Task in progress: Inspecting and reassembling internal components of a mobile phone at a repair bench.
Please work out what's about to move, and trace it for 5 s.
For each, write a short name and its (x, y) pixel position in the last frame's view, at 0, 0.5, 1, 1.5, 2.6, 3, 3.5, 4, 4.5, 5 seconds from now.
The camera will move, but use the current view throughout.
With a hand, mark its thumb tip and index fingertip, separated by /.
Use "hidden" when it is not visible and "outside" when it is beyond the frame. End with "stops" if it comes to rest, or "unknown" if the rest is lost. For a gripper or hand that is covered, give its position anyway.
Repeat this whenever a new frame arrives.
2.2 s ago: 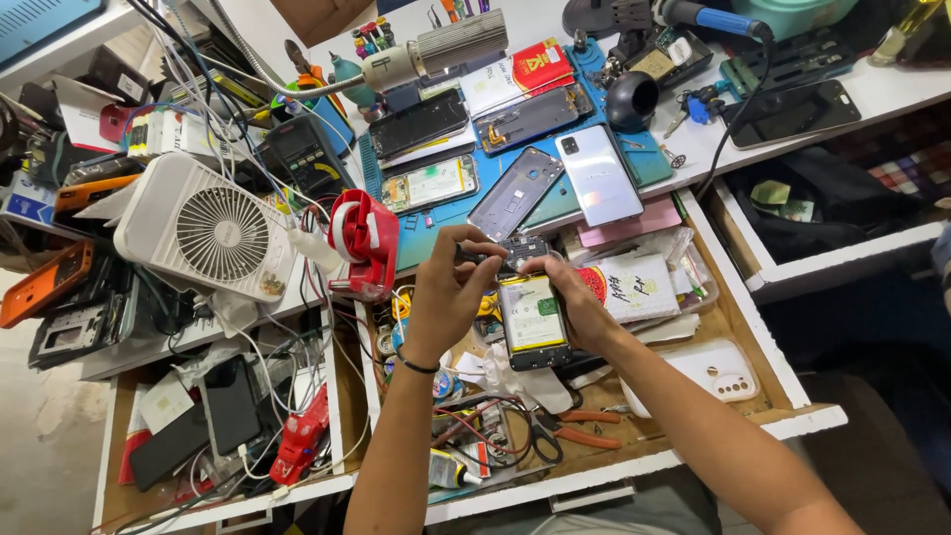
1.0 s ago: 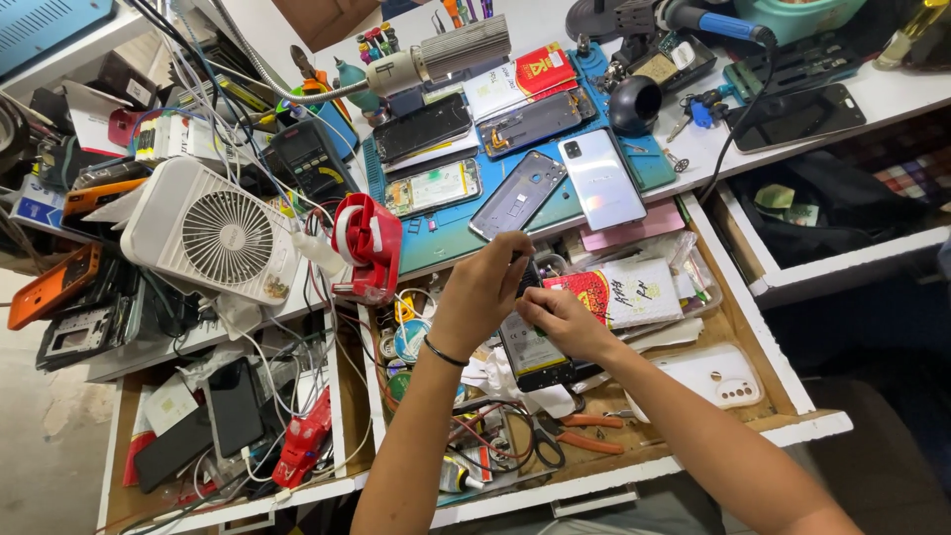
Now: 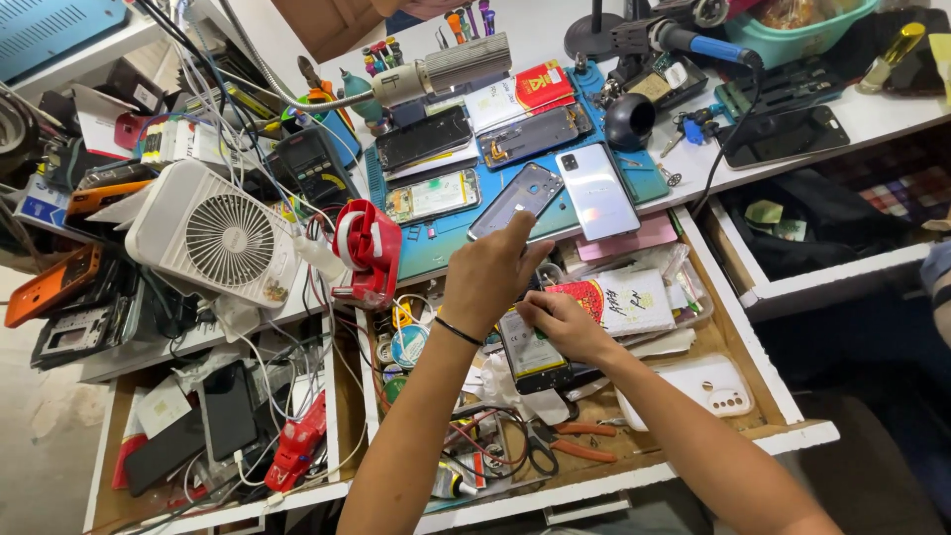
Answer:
opened black phone with exposed battery: (530, 331) (527, 329) (529, 329) (531, 326) (538, 303) (504, 299) (441, 282) (444, 280) (493, 298) (516, 314)
small dark precision screwdriver: hidden hidden hidden hidden (456, 291) (465, 311) (413, 312) (416, 309) (452, 315) (419, 287)
left hand: (547, 246)/(529, 234) (545, 249)/(529, 210) (540, 253)/(532, 209) (524, 249)/(534, 202) (484, 283)/(487, 296) (502, 296)/(501, 319) (429, 305)/(436, 314) (431, 306)/(438, 312) (491, 302)/(487, 328) (420, 278)/(392, 266)
right hand: (520, 307)/(529, 328) (520, 303)/(529, 325) (519, 306)/(528, 327) (522, 302)/(530, 325) (545, 264)/(552, 301) (515, 256)/(521, 299) (483, 218)/(491, 219) (483, 212)/(481, 214) (504, 289)/(520, 234) (522, 303)/(533, 239)

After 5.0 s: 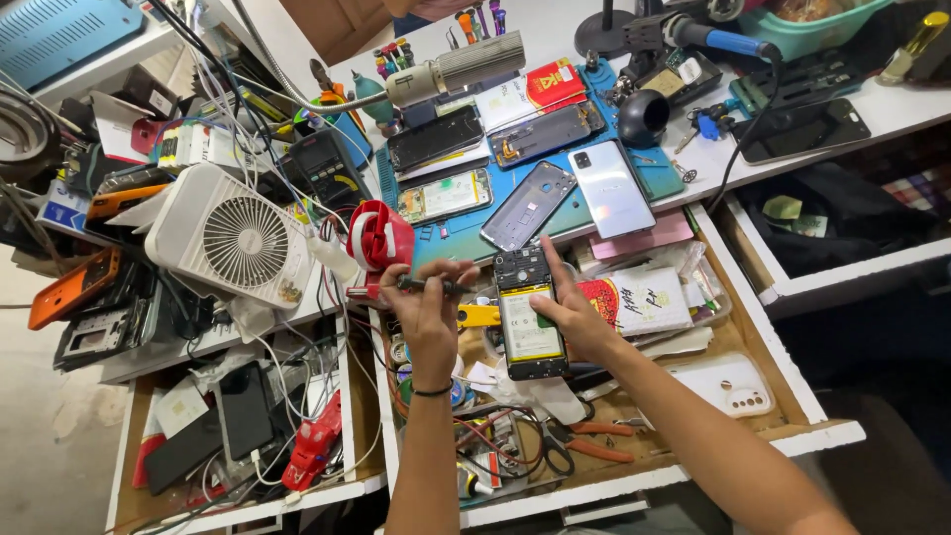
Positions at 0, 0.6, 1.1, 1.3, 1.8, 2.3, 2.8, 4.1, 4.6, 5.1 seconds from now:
small dark precision screwdriver: (432, 285) (483, 262) (481, 259) (483, 260) (499, 245) (493, 239) (512, 242) (505, 239) (482, 243) (447, 274)
left hand: (434, 277)/(406, 265) (485, 256)/(478, 248) (489, 253)/(485, 248) (491, 253)/(489, 248) (517, 249)/(515, 235) (516, 239)/(494, 235) (516, 261)/(523, 233) (516, 247)/(510, 221) (501, 251)/(487, 229) (466, 263)/(439, 244)
right hand: (535, 301)/(546, 236) (542, 314)/(528, 324) (540, 315)/(529, 327) (540, 315)/(529, 329) (542, 314)/(531, 328) (543, 313)/(530, 326) (546, 311)/(533, 321) (546, 312)/(534, 323) (539, 297)/(519, 301) (528, 283)/(536, 318)

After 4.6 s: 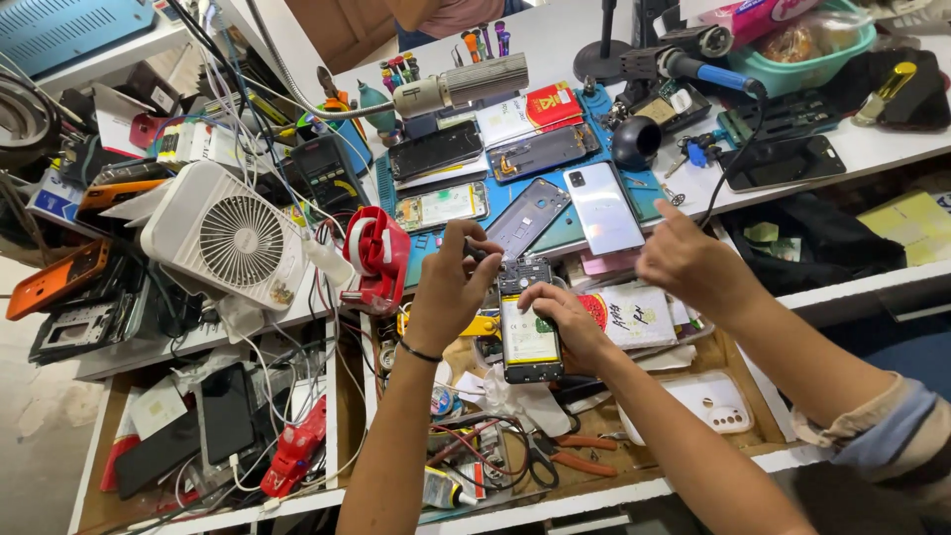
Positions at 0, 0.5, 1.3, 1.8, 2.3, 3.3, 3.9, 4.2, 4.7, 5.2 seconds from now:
opened black phone with exposed battery: (529, 320) (525, 323) (435, 292) (430, 293) (520, 308) (510, 334) (513, 326) stops
small dark precision screwdriver: (480, 253) (444, 282) (402, 321) (399, 322) (459, 327) (437, 280) (435, 285) (461, 290) (496, 294) hidden
left hand: (498, 262)/(486, 239) (464, 272)/(438, 252) (432, 300)/(438, 317) (425, 302)/(436, 312) (472, 315)/(490, 329) (439, 269)/(435, 270) (438, 275)/(436, 278) (466, 281)/(463, 284) (500, 288)/(497, 291) (533, 312)/(542, 282)
right hand: (533, 309)/(513, 312) (523, 294)/(529, 329) (499, 249)/(510, 260) (504, 214)/(496, 198) (525, 305)/(540, 251) (515, 330)/(517, 275) (520, 320)/(528, 266) (518, 322)/(524, 268) (530, 323)/(536, 271) (532, 316)/(538, 267)

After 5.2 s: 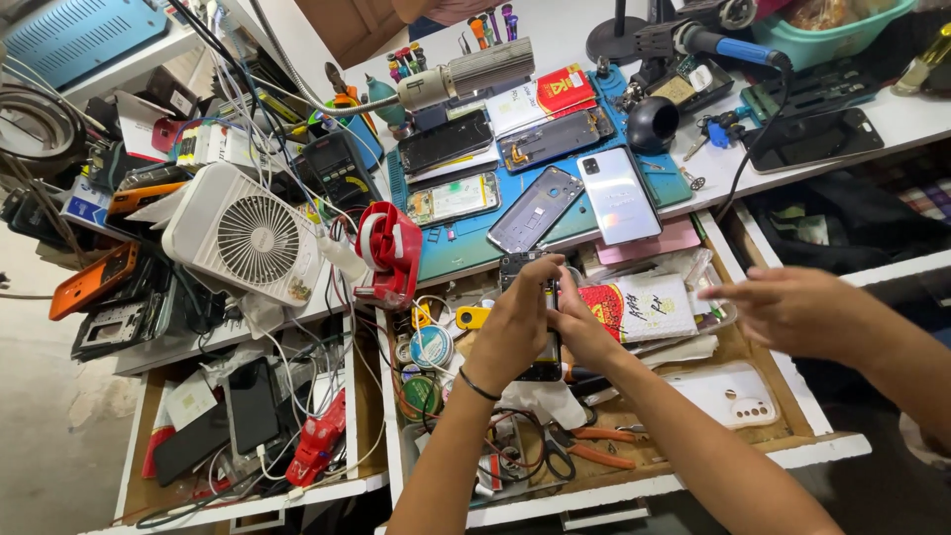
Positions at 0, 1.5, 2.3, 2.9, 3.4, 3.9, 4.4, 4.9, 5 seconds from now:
opened black phone with exposed battery: (535, 318) (538, 308) (537, 317) (539, 316) (538, 314) (542, 306) (543, 305) (529, 308) (510, 302)
small dark precision screwdriver: hidden (511, 244) (555, 262) (539, 256) (543, 257) (507, 247) (481, 265) (493, 317) (471, 315)
left hand: (548, 302)/(556, 272) (548, 255)/(525, 244) (557, 274)/(571, 244) (562, 260)/(544, 241) (553, 264)/(556, 240) (527, 253)/(511, 233) (508, 266)/(484, 242) (529, 316)/(516, 341) (508, 304)/(502, 326)
right hand: (549, 306)/(555, 256) (542, 304)/(554, 250) (548, 304)/(557, 251) (545, 302)/(557, 251) (542, 308)/(553, 254) (552, 298)/(559, 245) (550, 279)/(553, 306) (542, 285)/(545, 313) (541, 276)/(541, 300)

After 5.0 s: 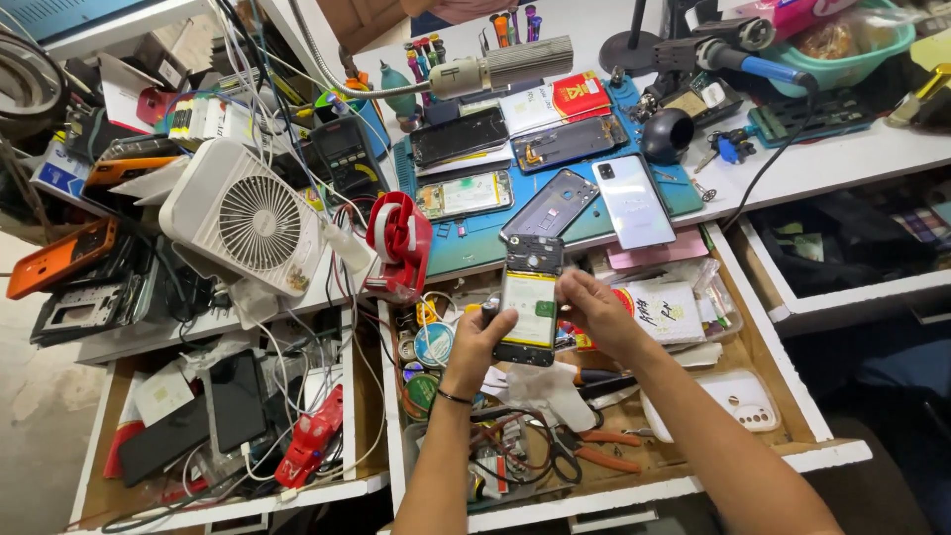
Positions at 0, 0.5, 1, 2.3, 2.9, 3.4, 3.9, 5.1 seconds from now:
opened black phone with exposed battery: (529, 300) (460, 280) (542, 298) (545, 315) (560, 295) (538, 317) (532, 324) (550, 310)
small dark precision screwdriver: (489, 312) (426, 307) (503, 318) (486, 254) (496, 297) (480, 311) (486, 310) (553, 257)
left hand: (528, 302)/(520, 324) (454, 289)/(464, 299) (543, 309)/(533, 334) (494, 240)/(473, 239) (507, 297)/(513, 296) (488, 301)/(472, 308) (498, 300)/(486, 304) (550, 271)/(562, 249)
right hand: (562, 276)/(561, 300) (525, 227)/(520, 225) (541, 303)/(564, 248) (551, 313)/(553, 270) (567, 289)/(576, 253) (537, 313)/(539, 273) (534, 319)/(534, 278) (549, 299)/(557, 261)

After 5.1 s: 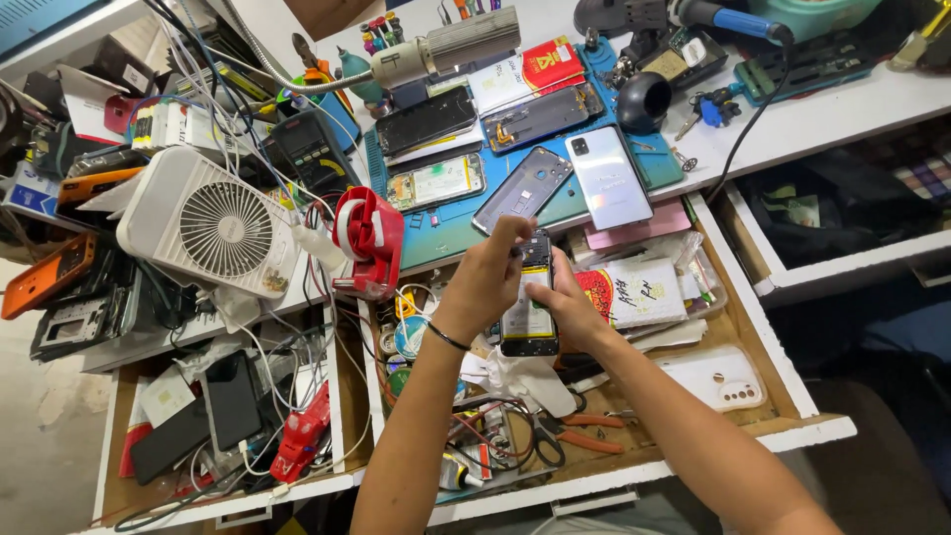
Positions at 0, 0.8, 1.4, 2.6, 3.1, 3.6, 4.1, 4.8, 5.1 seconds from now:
opened black phone with exposed battery: (529, 297) (527, 297) (527, 297) (527, 295) (537, 282) (533, 291) (455, 269) (445, 269) (513, 283)
small dark precision screwdriver: (520, 247) (506, 243) (503, 243) (474, 260) (488, 298) (493, 307) (416, 297) (406, 300) (466, 308)
left hand: (520, 260)/(528, 238) (529, 261)/(517, 234) (528, 250)/(508, 225) (496, 261)/(482, 234) (523, 302)/(514, 299) (525, 311)/(520, 310) (446, 287)/(449, 276) (439, 286)/(441, 277) (504, 299)/(503, 292)
right hand: (527, 287)/(535, 245) (525, 291)/(533, 247) (525, 294)/(533, 249) (525, 277)/(510, 299) (549, 255)/(548, 287) (537, 263)/(541, 299) (531, 192)/(529, 209) (526, 216)/(507, 227) (520, 287)/(516, 268)

